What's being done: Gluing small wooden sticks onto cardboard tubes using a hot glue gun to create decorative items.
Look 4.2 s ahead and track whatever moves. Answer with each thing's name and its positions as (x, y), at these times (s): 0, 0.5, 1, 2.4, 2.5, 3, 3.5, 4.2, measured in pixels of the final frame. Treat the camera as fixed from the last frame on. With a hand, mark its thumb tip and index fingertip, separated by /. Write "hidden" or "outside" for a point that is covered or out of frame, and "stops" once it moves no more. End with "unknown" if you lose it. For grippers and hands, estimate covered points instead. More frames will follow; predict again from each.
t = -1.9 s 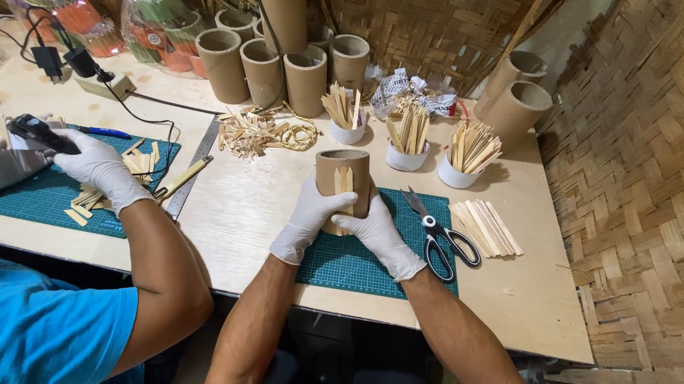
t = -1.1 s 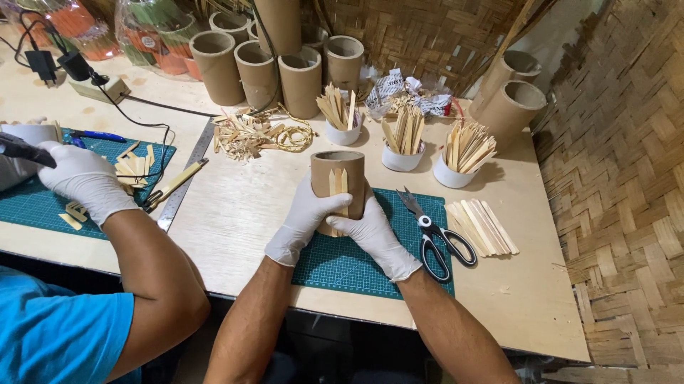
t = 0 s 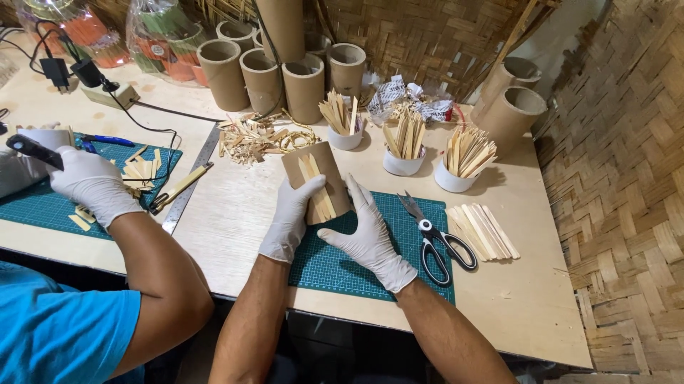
pointed wooden stick: hidden hidden hidden hidden hidden (478, 144) (362, 196) (341, 190)
left hand: (329, 177)/(312, 167) (327, 174)/(311, 167) (341, 187)/(319, 167) (348, 193)/(323, 165) stops
right hand: (318, 234)/(349, 172) (315, 238)/(339, 177) (321, 226)/(347, 187) (461, 163)/(464, 161) (454, 167)/(460, 164) (477, 150)/(479, 147) (363, 188)/(365, 182) (342, 194)/(347, 187)

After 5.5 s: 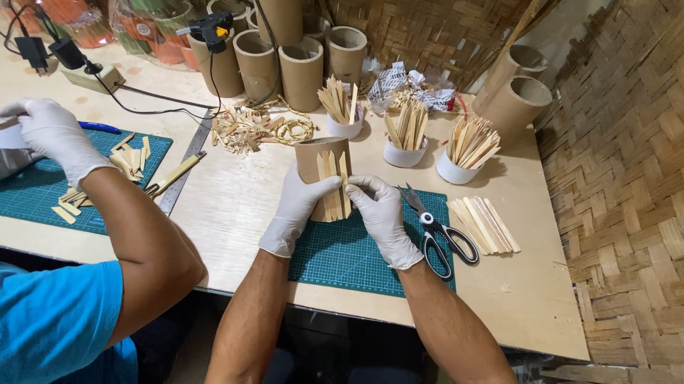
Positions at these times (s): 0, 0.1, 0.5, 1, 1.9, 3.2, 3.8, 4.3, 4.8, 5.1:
left hand: (350, 185)/(325, 155) (349, 185)/(324, 156) (349, 185)/(324, 155) (350, 184)/(325, 155) (347, 184)/(322, 156) (346, 185)/(323, 156) (337, 182)/(322, 163) (323, 182)/(324, 171) stops

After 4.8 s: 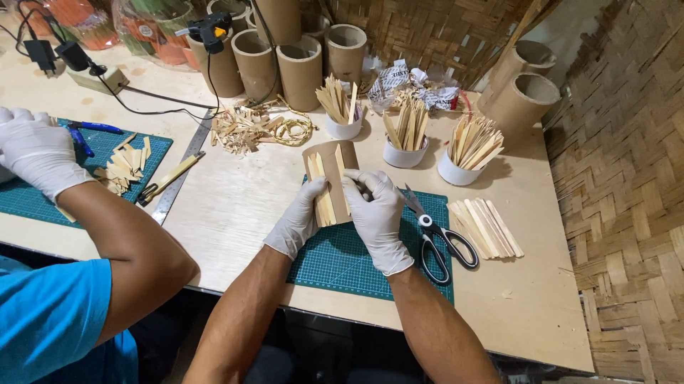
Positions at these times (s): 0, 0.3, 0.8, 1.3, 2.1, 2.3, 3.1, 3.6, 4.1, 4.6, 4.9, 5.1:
pointed wooden stick: (343, 179) (342, 178) (339, 177) (339, 177) (338, 180) (343, 179) (357, 176) (358, 175) (366, 178) (483, 138) hidden hidden
left hand: (322, 182)/(326, 172) (322, 182)/(327, 171) (324, 179)/(329, 172) (325, 179)/(330, 170) (336, 182)/(332, 166) (338, 183)/(334, 166) (338, 183)/(333, 168) (339, 183)/(334, 167) (341, 182)/(336, 167) (345, 181)/(340, 168) stops
right hand: (344, 182)/(346, 171) (343, 182)/(347, 172) (337, 189)/(340, 179) (340, 188)/(340, 181) (341, 195)/(346, 179) (344, 194)/(349, 178) (361, 190)/(361, 178) (357, 186)/(362, 178) (368, 184)/(370, 177) (481, 145)/(487, 141) (474, 150)/(479, 146) (473, 152)/(478, 148)

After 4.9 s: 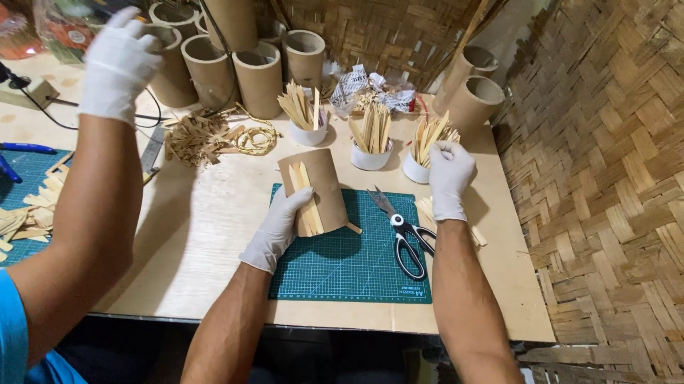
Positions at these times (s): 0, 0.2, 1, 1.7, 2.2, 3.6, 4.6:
pointed wooden stick: hidden hidden hidden (312, 96) (348, 115) (312, 194) (320, 187)
right hand: (433, 147)/(437, 143) (433, 149)/(437, 145) (310, 108)/(298, 92) (321, 70)/(314, 59) (347, 88)/(340, 72) (315, 216)/(317, 194) (323, 209)/(325, 189)

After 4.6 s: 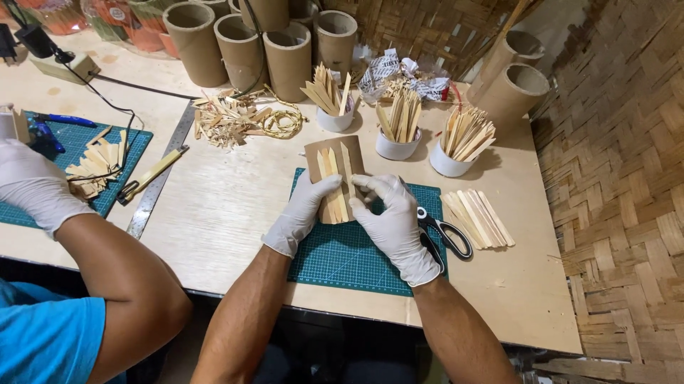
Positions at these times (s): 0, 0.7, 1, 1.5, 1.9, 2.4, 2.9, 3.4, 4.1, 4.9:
pointed wooden stick: (348, 177) (360, 177) (373, 176) (391, 180) (391, 185) (356, 188) (352, 184) (350, 180) stops
right hand: (350, 200)/(353, 180) (367, 200)/(368, 176) (373, 194)/(368, 181) (388, 184)/(393, 158) (388, 178)/(395, 166) (347, 181)/(357, 177) (351, 195)/(350, 170) (347, 193)/(348, 167) (343, 193)/(348, 169) (338, 198)/(349, 168)

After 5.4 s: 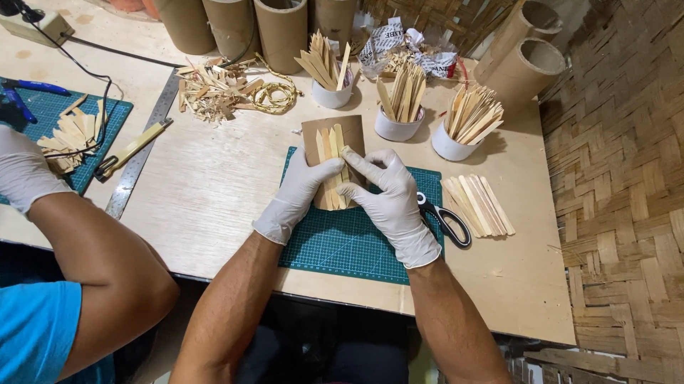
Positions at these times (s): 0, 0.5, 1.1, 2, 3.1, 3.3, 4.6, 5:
right hand: (334, 188)/(346, 151) (332, 189)/(345, 153) (335, 188)/(347, 153) (330, 188)/(347, 145) (328, 194)/(345, 149) (328, 197)/(345, 149) (341, 194)/(363, 131) (335, 202)/(353, 134)

